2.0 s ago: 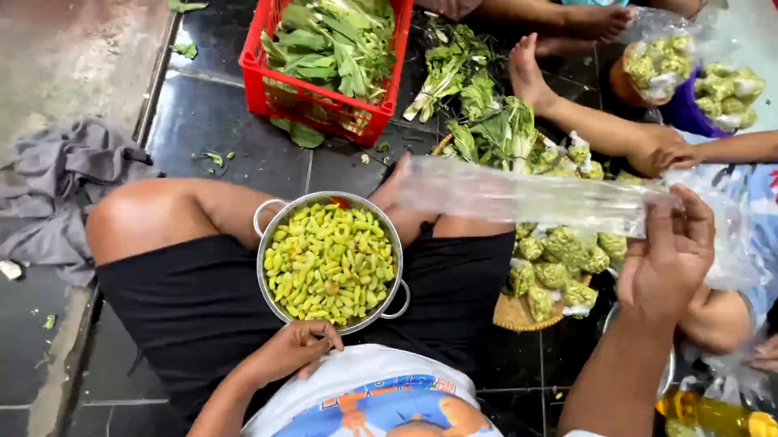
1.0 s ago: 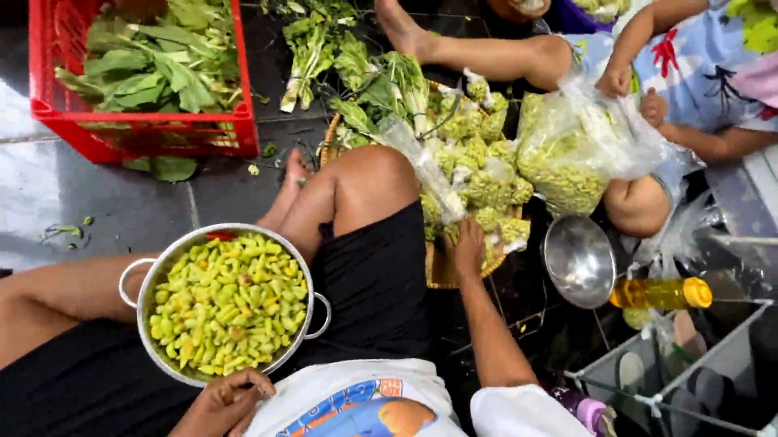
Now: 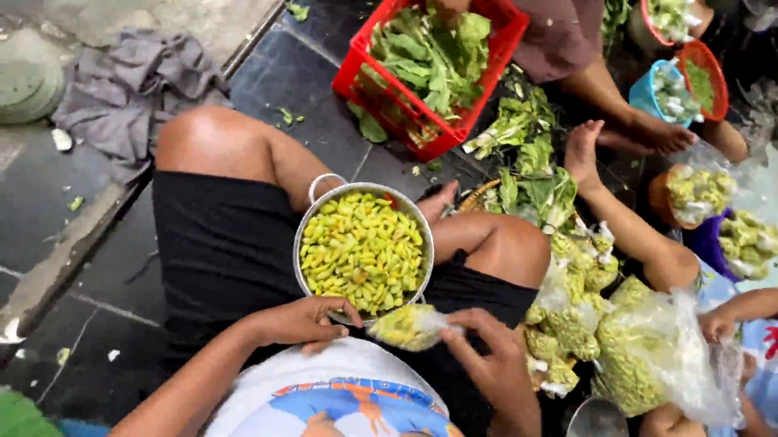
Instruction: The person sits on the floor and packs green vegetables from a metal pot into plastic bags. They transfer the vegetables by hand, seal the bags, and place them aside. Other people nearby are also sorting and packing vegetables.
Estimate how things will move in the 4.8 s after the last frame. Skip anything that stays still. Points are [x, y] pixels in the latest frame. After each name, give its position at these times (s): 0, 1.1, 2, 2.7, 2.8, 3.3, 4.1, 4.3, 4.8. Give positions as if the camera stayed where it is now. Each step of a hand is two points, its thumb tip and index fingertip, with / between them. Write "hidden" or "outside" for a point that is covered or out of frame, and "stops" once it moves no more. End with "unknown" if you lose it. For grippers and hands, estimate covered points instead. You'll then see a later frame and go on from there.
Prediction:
small clear plastic chili bag: [407, 327] [378, 347] [383, 334] [437, 305] [454, 301] [473, 268] [434, 255] [430, 264] [441, 241]
left hand: [348, 332]/[360, 332] [372, 368]/[367, 376] [370, 360]/[393, 376] [352, 316]/[359, 351] [350, 308]/[370, 344] [324, 271]/[368, 252] [354, 342]/[375, 310] [349, 336]/[372, 315] [345, 331]/[368, 304]
right hand: [444, 332]/[446, 328] [388, 343]/[378, 340] [397, 332]/[381, 290] [485, 292]/[478, 272] [505, 287]/[491, 271] [524, 271]/[529, 256] [499, 251]/[501, 234] [499, 259]/[501, 238] [525, 250]/[532, 231]

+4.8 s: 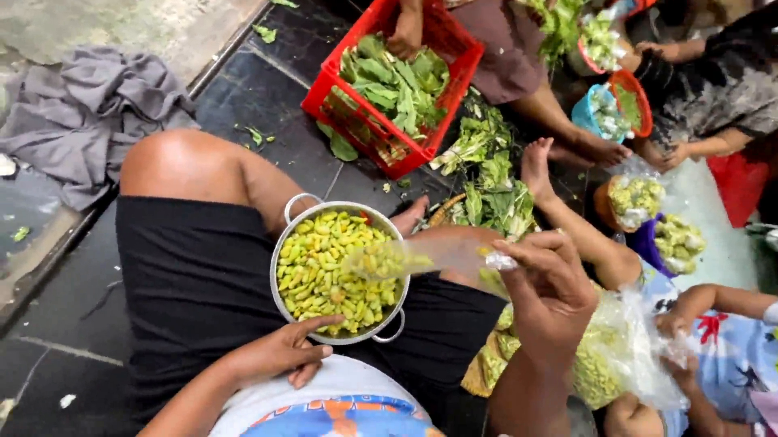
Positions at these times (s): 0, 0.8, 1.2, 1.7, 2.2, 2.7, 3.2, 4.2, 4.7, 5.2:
metal pot of green chilies: [339, 272] [339, 272] [339, 272] [339, 272] [339, 272] [334, 271] [332, 269] [335, 271] [345, 266] [426, 184]
small clear plastic chili bag: [425, 256] [466, 290] [534, 286] [545, 279] [527, 255] stops
small yellow-green chili: hidden hidden hidden [370, 170] [370, 170] [364, 162] [357, 154] hidden hidden hidden
left hand: [330, 351]/[350, 322] [325, 354]/[347, 329] [322, 353]/[344, 336] [327, 353]/[347, 340] [326, 352]/[341, 338] [324, 344]/[338, 338] [323, 340]/[339, 335] [330, 344]/[346, 341] [325, 345]/[345, 336] [326, 345]/[340, 340]
right hand: [502, 260]/[508, 243] [551, 302]/[557, 291] [657, 307]/[665, 299] [552, 336]/[573, 344] [402, 211]/[398, 196] [381, 184]/[372, 167] [368, 162]/[366, 157] [384, 219]/[379, 201] [377, 220]/[370, 214] [451, 167]/[447, 159]

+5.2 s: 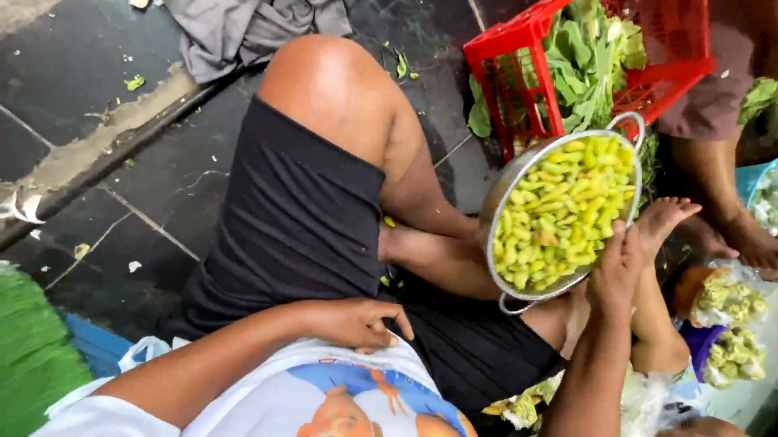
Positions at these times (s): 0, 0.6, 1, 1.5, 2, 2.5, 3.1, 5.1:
metal pot of green chilies: [563, 212] [486, 172] [475, 208] [349, 191] [292, 183] [279, 185] [326, 211] outside
small yellow-green chili: [389, 222] [389, 222] hidden hidden hidden [502, 276] hidden hidden
left hand: [395, 344]/[408, 342] [399, 339]/[411, 332] [409, 303]/[410, 255] [245, 284]/[255, 313] [236, 284]/[266, 266] [222, 280]/[256, 256] [550, 240]/[546, 217] unknown
right hand: [619, 224]/[613, 207] [548, 166]/[534, 173] [554, 196]/[538, 186] [484, 194]/[465, 169] [384, 221]/[396, 225] [495, 289]/[500, 266] [387, 336]/[385, 259] outside

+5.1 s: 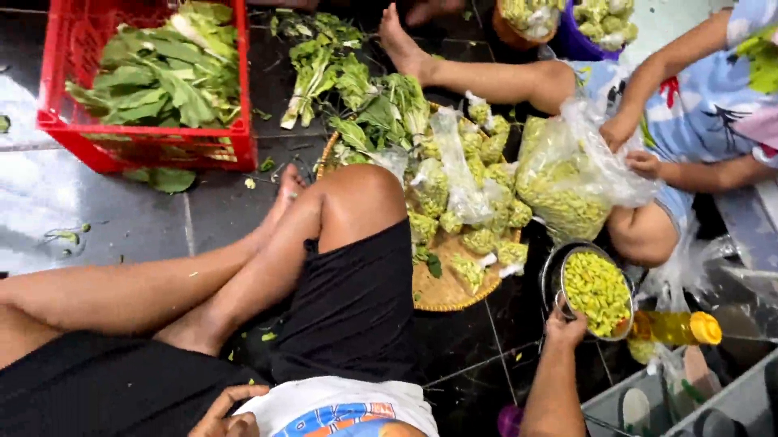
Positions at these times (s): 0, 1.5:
right hand: [577, 308]/[578, 296] [556, 310]/[562, 304]

